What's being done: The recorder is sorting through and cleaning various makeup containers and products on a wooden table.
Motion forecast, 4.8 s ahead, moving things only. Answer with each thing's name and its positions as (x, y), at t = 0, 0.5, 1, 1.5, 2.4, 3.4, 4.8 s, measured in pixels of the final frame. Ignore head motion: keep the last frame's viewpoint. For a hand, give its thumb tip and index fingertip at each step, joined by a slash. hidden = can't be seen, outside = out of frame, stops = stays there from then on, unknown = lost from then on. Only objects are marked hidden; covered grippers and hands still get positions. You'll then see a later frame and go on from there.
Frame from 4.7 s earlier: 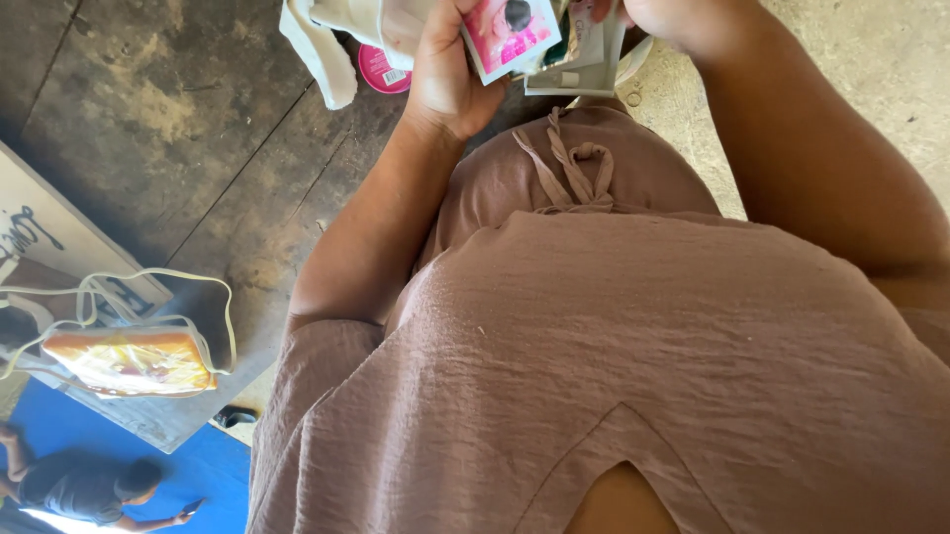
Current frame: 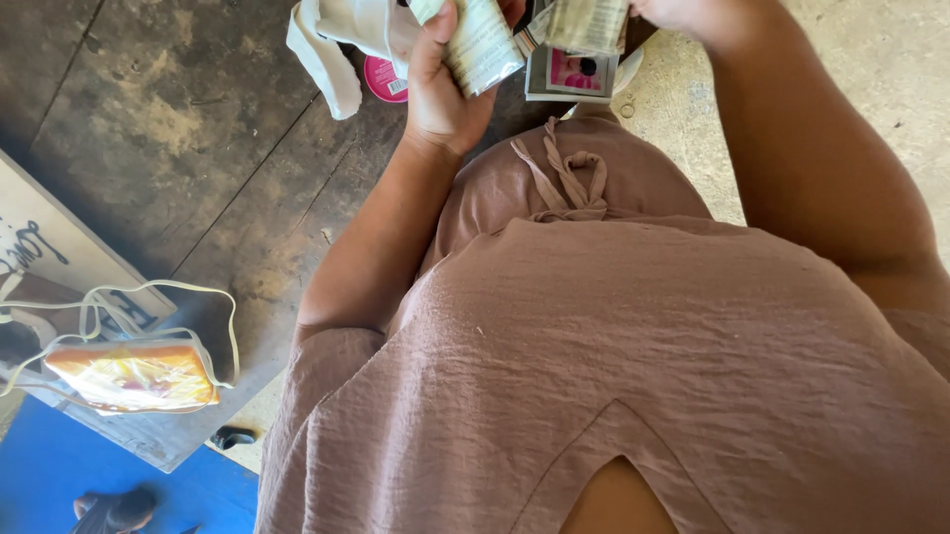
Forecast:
small white plastic drawer: (573, 71) (573, 71) (573, 71) (570, 73) (551, 57) (621, 39) hidden
pink and white sachet: (577, 70) (577, 70) (577, 70) (577, 70) hidden (639, 52) hidden
pale green printed sachets: (478, 42) (506, 40) (562, 48) (577, 52) (542, 40) (617, 21) hidden
left hand: (446, 14)/outside (492, 18)/(514, 19) (552, 44)/(541, 3) (572, 69)/outside (520, 43)/(503, 1) (599, 21)/outside unknown

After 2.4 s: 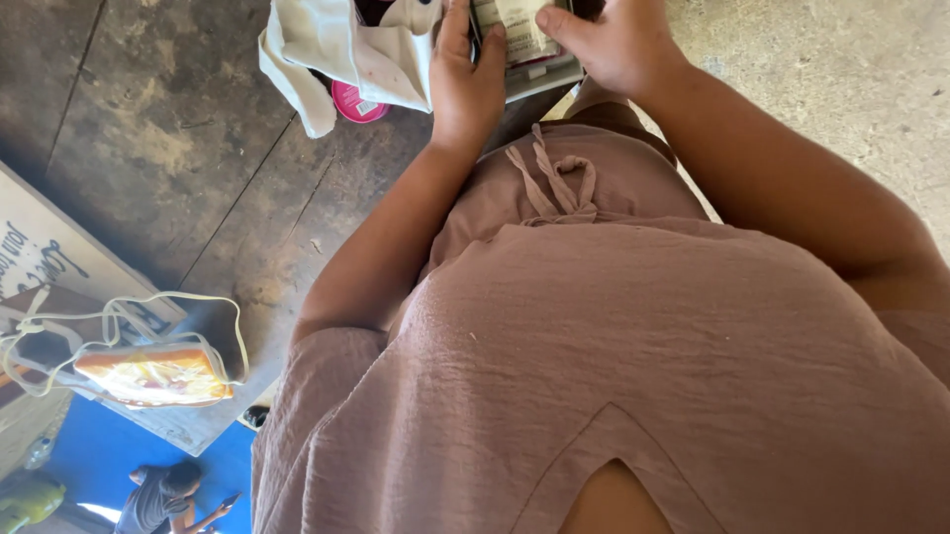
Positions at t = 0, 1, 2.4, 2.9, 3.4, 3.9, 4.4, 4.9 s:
magenta round jar: (359, 99) (359, 99) (359, 99) (359, 99) (359, 99) (359, 99) (359, 99) (402, 112)
white cloth with black snaps: (349, 56) (349, 56) (349, 56) (349, 56) (349, 56) (287, 114) (446, 201) (438, 147)
small white plastic drawer: (528, 44) (599, 22) hidden hidden hidden hidden hidden hidden
pale green printed sachets: (520, 27) (597, 3) hidden hidden hidden hidden hidden hidden
left hand: (497, 31)/outside (578, 4)/outside unknown
right hand: (543, 16)/(558, 3) outside unknown

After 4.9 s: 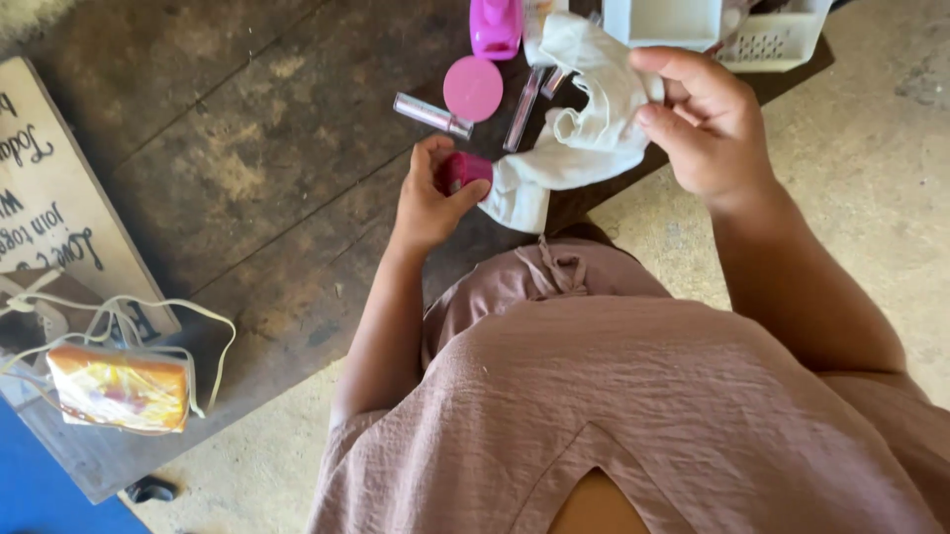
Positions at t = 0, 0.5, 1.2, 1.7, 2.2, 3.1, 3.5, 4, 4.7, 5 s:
magenta round jar: (465, 175) (548, 154) (538, 197) (530, 229) (520, 236) (522, 259) (514, 253) (503, 169) (546, 228) (558, 229)
white cloth with black snaps: (579, 119) (493, 144) (491, 144) (527, 154) (522, 119) (582, 167) (576, 164) (634, 118) (579, 97) (635, 44)
left hand: (477, 182)/(453, 145) (510, 170)/(532, 140) (541, 179)/(560, 158) (557, 232)/(508, 151) (555, 247)/(496, 101) (560, 268)/(528, 89) (554, 265)/(512, 76) (507, 171)/(506, 65) (529, 199)/(562, 151) (554, 207)/(594, 160)
right hand: (636, 107)/(628, 74) (530, 260)/(502, 200) (570, 227)/(531, 150) (567, 218)/(531, 203) (567, 237)/(537, 187) (594, 247)/(557, 220) (593, 241)/(557, 220) (782, 72)/(718, 68) (634, 103)/(578, 88) outside

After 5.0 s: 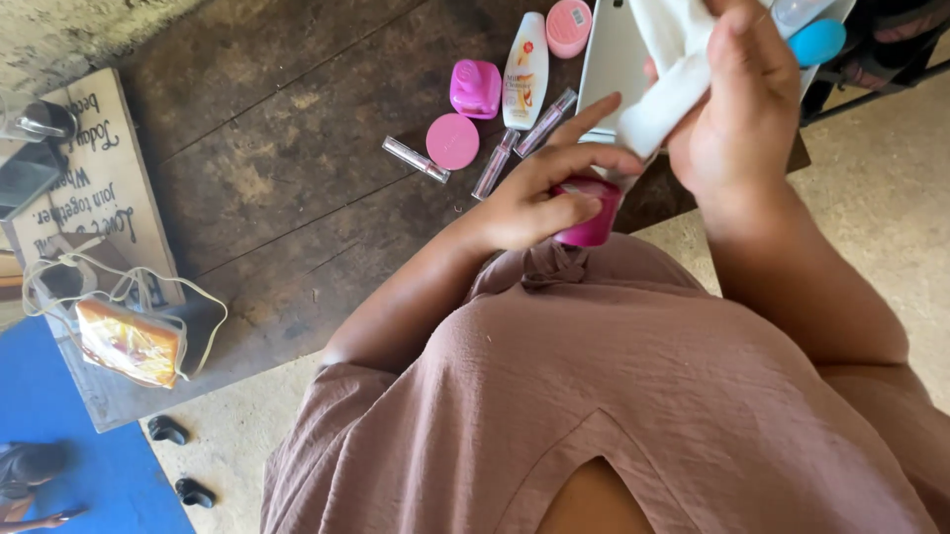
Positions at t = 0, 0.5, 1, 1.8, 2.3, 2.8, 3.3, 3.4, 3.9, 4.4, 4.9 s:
magenta round jar: (586, 211) (562, 187) (539, 203) (612, 195) (649, 190) (608, 179) (568, 168) (587, 194) (593, 124) (603, 113) (616, 171)
white cloth with black snaps: (671, 74) (595, 68) (550, 68) (588, 150) (726, 104) (567, 187) (631, 178) (644, 191) (614, 210) (674, 141) (661, 143)
left hand: (582, 206)/(624, 166) (540, 186)/(587, 65) (508, 218)/(507, 22) (611, 202)/(590, 109) (619, 175)/(648, 143) (617, 216)/(623, 148) (594, 215)/(568, 128) (623, 233)/(603, 147) (554, 179)/(581, 77) (582, 126)/(622, 64) (658, 191)/(676, 134)
right hand: (737, 30)/(694, 4) (606, 160)/(629, 79) (593, 127)/(616, 84) (558, 226)/(570, 127) (701, 53)/(703, 28) (572, 253)/(587, 167) (593, 276)/(617, 186) (608, 285)/(629, 152) (560, 282)/(592, 142) (585, 192)/(640, 108) (652, 183)/(633, 108)

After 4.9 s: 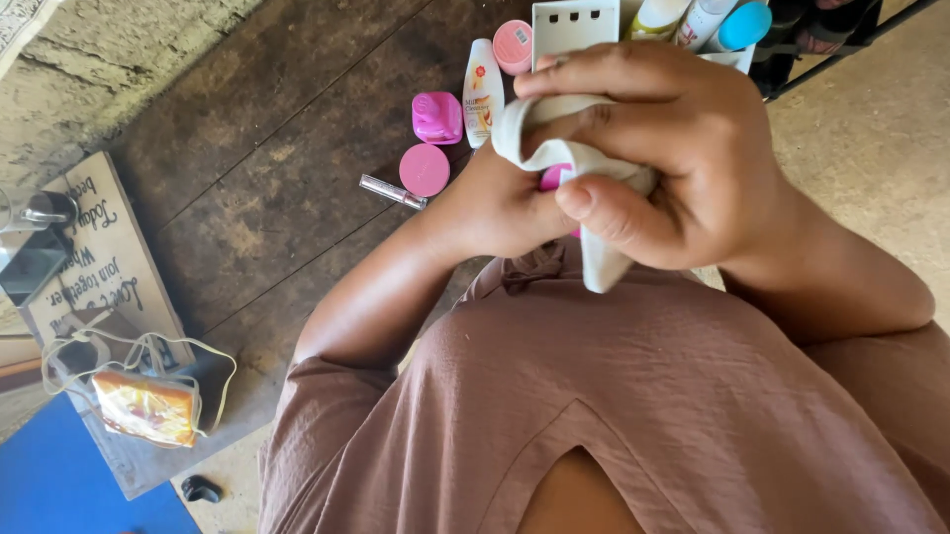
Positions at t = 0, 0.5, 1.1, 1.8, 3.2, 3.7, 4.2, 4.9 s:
magenta round jar: (560, 181) (554, 142) (540, 83) (567, 84) (480, 101) (465, 109) (452, 116) (427, 107)
white cloth with black snaps: (572, 156) (572, 101) (581, 145) (666, 67) (533, 198) (537, 128) (586, 150) (558, 191)
left hand: (599, 195)/(613, 137) (583, 169)/(590, 78) (470, 99)/(550, 51) (524, 104)/(535, 19) (411, 61)/(517, 86) (476, 112)/(511, 76) (376, 94)/(421, 63) (333, 72)/(408, 60)
right hand: (567, 195)/(544, 126) (573, 178)/(546, 89) (504, 262)/(513, 145) (657, 52)/(630, 23) (546, 232)/(519, 216) (557, 173)/(546, 115) (602, 141)/(585, 142) (557, 205)/(555, 194)

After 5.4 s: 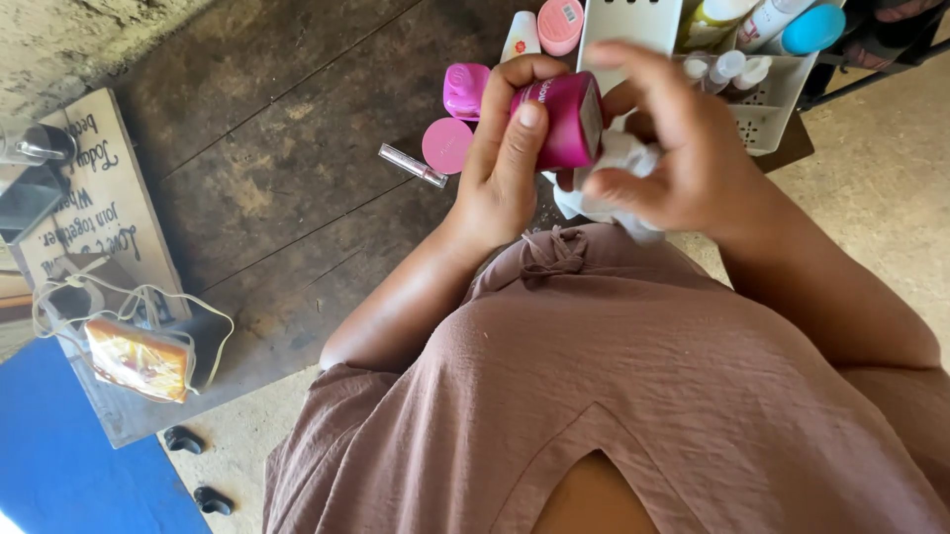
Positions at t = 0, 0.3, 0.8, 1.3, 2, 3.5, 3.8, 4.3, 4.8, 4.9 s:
magenta round jar: (558, 120) (579, 125) (543, 165) (582, 222) (508, 168) hidden (583, 161) (553, 110) (522, 56) (466, 39)
white cloth with black snaps: (616, 178) (606, 204) (651, 163) (643, 114) (591, 103) (626, 133) (681, 131) (614, 177) (628, 186) (628, 175)
left hand: (532, 109)/(552, 82) (577, 145)/(563, 90) (520, 133)/(566, 125) (571, 219)/(607, 175) (461, 148)/(538, 97) (620, 160)/(608, 76) (614, 192)/(575, 110) (645, 208)/(615, 94) (457, 64)/(520, 5) (400, 44)/outside
right hand: (593, 161)/(625, 49) (583, 168)/(604, 89) (693, 88)/(679, 59) (681, 72)/(669, 35) (590, 144)/(577, 131) (619, 5)/(583, 9) outside/(546, 15) (551, 100)/(550, 31) (570, 106)/(589, 87) (584, 111)/(611, 100)

